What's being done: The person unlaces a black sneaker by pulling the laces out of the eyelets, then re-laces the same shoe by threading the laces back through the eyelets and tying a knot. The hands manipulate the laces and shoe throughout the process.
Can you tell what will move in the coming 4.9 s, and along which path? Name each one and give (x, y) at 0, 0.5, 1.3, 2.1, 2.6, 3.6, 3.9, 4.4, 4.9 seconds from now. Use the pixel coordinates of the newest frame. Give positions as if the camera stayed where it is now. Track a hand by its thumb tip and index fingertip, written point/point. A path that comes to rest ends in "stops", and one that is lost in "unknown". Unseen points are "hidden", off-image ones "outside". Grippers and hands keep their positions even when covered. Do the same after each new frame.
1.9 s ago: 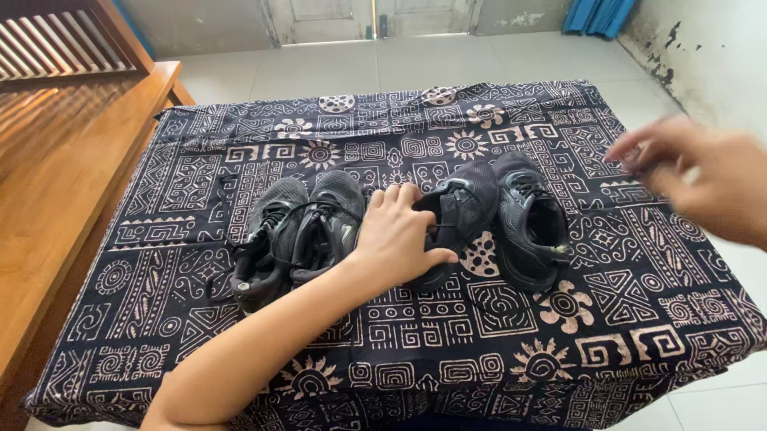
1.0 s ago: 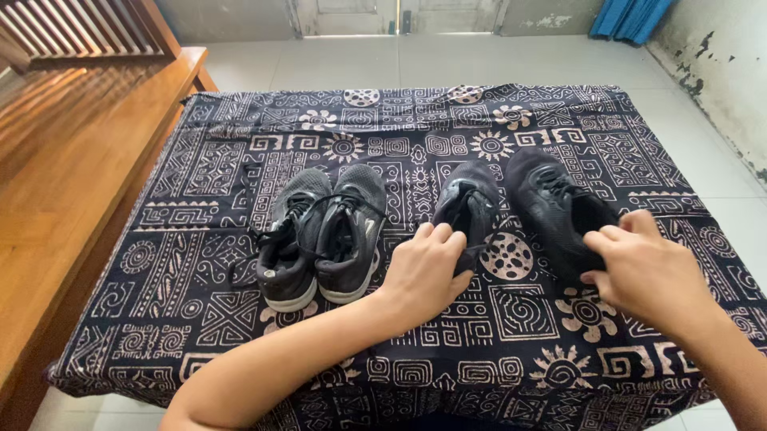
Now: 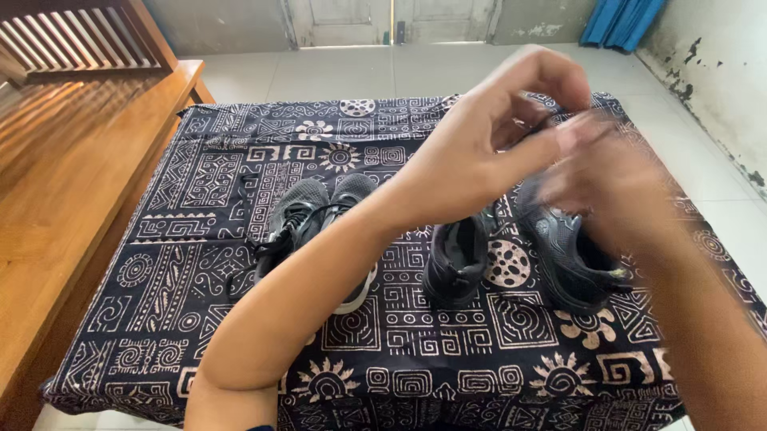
black sneaker: (458, 249) (462, 212) (465, 243) (464, 251) stops
black shoelace: (563, 122) (711, 168) (527, 268) (538, 138) (505, 229) (480, 231) (492, 230) (492, 220) (495, 226)
left hand: (565, 147)/(562, 110) (499, 258)/(474, 215) (433, 207)/(445, 201) (443, 143)/(453, 163) (415, 162)/(427, 183) (473, 224)/(470, 213) (492, 214)/(487, 205) (489, 222)/(482, 196) (502, 211)/(497, 198)
right hand: (574, 132)/(555, 152) (649, 198)/(650, 182) (537, 218)/(551, 221) (609, 169)/(593, 153) (537, 210)/(523, 224) (531, 234)/(535, 222) (503, 212)/(493, 207) (504, 210)/(497, 208) (500, 211)/(508, 207)

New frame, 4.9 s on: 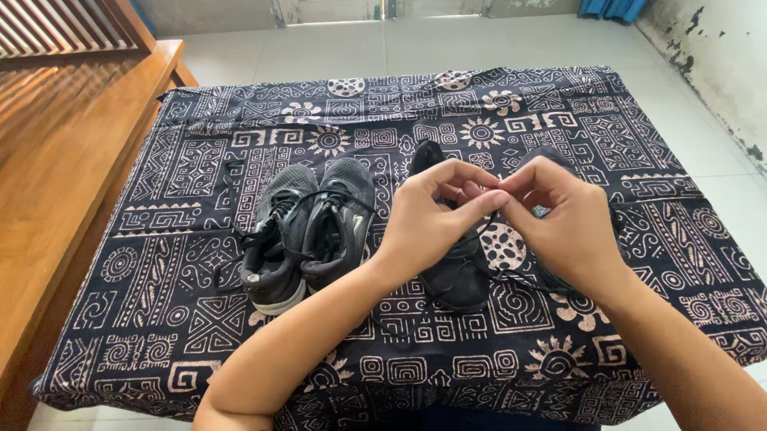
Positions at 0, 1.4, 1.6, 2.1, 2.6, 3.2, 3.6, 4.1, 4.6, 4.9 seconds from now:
black sneaker: (455, 251) (445, 240) (446, 240) (444, 247) (444, 247) (450, 235) (449, 233) (457, 244) stops
black shoelace: (491, 215) (462, 234) (461, 235) (454, 235) (474, 226) (473, 239) (472, 237) (483, 220) (485, 210) (490, 210)
left hand: (498, 201)/(494, 187) (435, 236)/(455, 221) (437, 238)/(451, 222) (443, 228)/(447, 222) (469, 217)/(464, 206) (457, 243)/(461, 233) (461, 242)/(463, 233) (477, 213)/(472, 213) (475, 201)/(480, 204) (482, 207)/(483, 197)
right hand: (496, 200)/(505, 196) (467, 243)/(468, 233) (468, 242)/(468, 232) (457, 236)/(458, 224) (479, 220)/(474, 221) (482, 243)/(483, 229) (480, 240)/(481, 228) (488, 222)/(493, 211) (488, 207)/(495, 199) (499, 208)/(494, 205)

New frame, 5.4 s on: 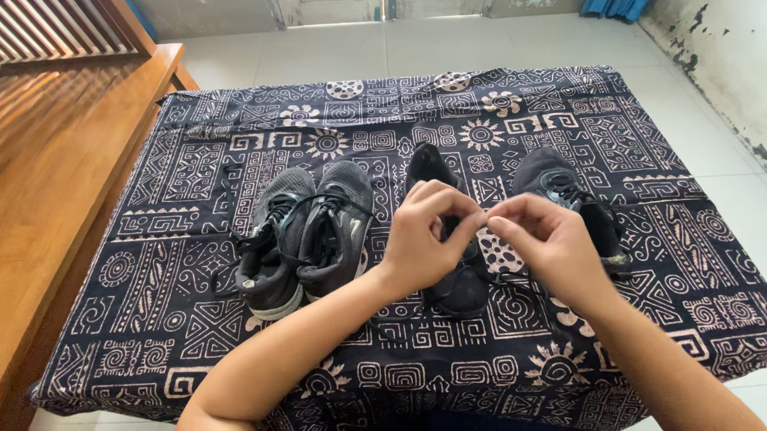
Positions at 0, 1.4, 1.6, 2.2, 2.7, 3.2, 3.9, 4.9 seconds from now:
black sneaker: (459, 256) (448, 240) (448, 238) stops
black shoelace: (485, 224) (474, 242) (473, 242) (471, 245) (472, 243) (470, 239) (477, 229) (484, 227)
left hand: (476, 218)/(473, 215) (457, 247)/(457, 238) (457, 246)/(459, 236) (461, 247)/(461, 238) (460, 252)/(458, 244) (459, 246)/(458, 233) (474, 231)/(469, 225) (477, 226)/(470, 218)
right hand: (496, 227)/(492, 223) (480, 248)/(478, 235) (480, 248)/(478, 236) (481, 248)/(477, 237) (481, 250)/(478, 239) (480, 243)/(477, 231) (483, 235)/(482, 221) (489, 231)/(492, 221)

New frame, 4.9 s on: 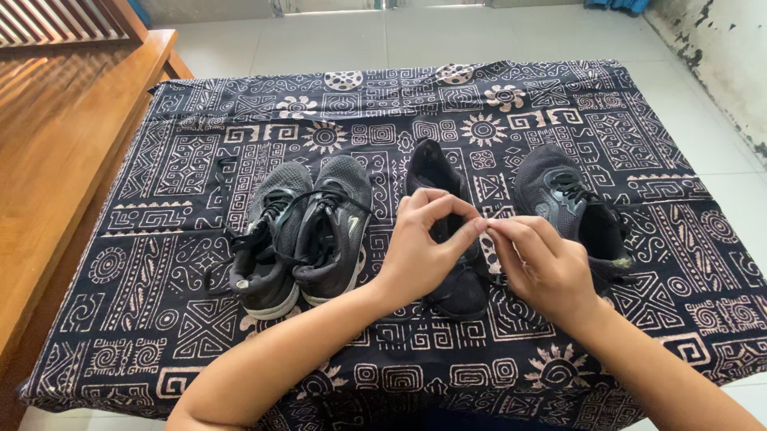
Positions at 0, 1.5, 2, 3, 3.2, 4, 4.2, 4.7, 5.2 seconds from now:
black shoelace: (488, 227) (472, 241) stops
left hand: (481, 227)/(473, 218) (458, 247)/(453, 240) (461, 248)/(462, 237) (462, 250)/(461, 242) (461, 250)/(461, 242) (465, 250)/(463, 240) (464, 253)/(462, 243) stops
right hand: (492, 232)/(496, 221) (479, 248)/(480, 234) (481, 250)/(478, 236) (480, 246)/(479, 239) (480, 247)/(480, 237) (480, 252)/(479, 238) (481, 255)/(479, 240) (484, 257)/(478, 241) (481, 248)/(475, 241)

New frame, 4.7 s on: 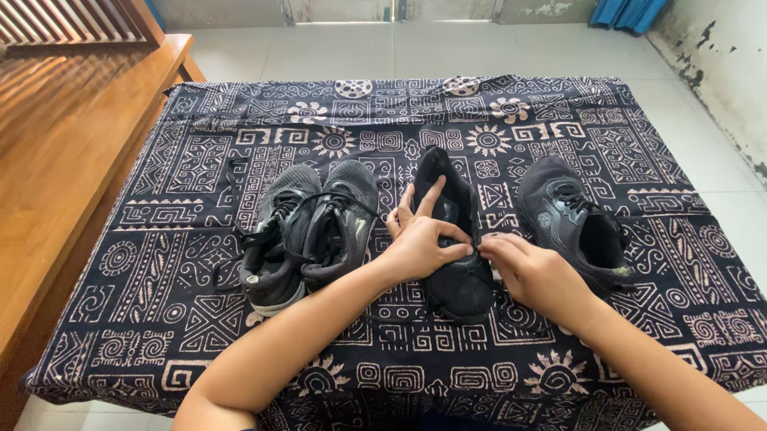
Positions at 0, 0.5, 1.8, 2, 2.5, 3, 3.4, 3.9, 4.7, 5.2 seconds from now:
black shoelace: (477, 249) (477, 248) (473, 246) (473, 247) (471, 248) (461, 243) (421, 180) (333, 115) (454, 215) (453, 218)
left hand: (469, 256)/(467, 246) (468, 258)/(466, 247) (466, 255)/(465, 246) (464, 255)/(461, 244) (466, 256)/(464, 244) (450, 235)/(444, 230) (393, 142)/(387, 143) (254, 53)/(248, 51) (446, 218)/(459, 205) (450, 225)/(447, 225)
right hand: (488, 259)/(483, 242) (486, 250)/(479, 243) (477, 234)/(487, 244) (478, 235)/(488, 243) (477, 235)/(486, 242) (472, 233)/(486, 241) (470, 234)/(483, 240) (467, 234)/(483, 240) (452, 165)/(446, 180) (479, 205)/(473, 183)

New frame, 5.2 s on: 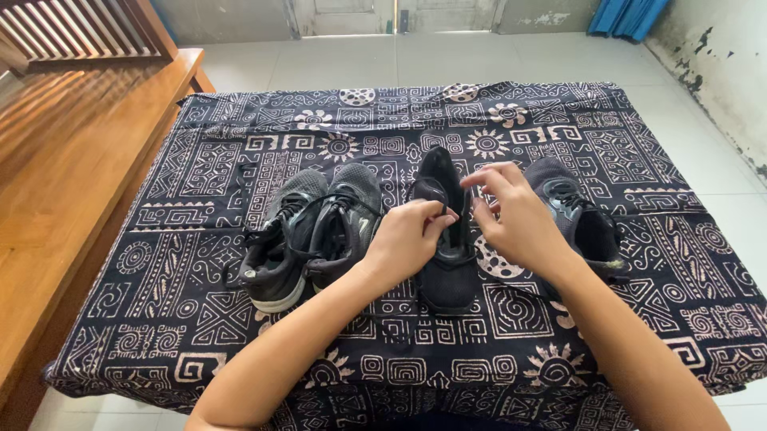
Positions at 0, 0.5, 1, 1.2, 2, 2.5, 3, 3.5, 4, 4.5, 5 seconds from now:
black shoelace: (451, 213) (454, 206) (452, 203) (454, 202) (558, 187) (522, 232) (485, 183) (465, 200) (465, 203) (473, 202) (443, 241)
left hand: (448, 220)/(446, 220) (444, 200)/(447, 196) (443, 169)/(439, 177) (460, 172)/(454, 170) (235, 80)/(245, 40) (425, 164)/(427, 183) (486, 209)/(474, 215) (478, 261)/(451, 223) (481, 274)/(451, 235) (479, 275)/(456, 235) (428, 198)/(429, 210)
right hand: (475, 200)/(470, 180) (463, 214)/(467, 195) (466, 216)/(464, 212) (455, 220)/(461, 210) (744, 84)/(708, 82) (639, 144)/(630, 149) (493, 181)/(482, 169) (475, 224)/(475, 214) (460, 216)/(454, 203) (450, 196)/(455, 192) (499, 178)/(498, 163)

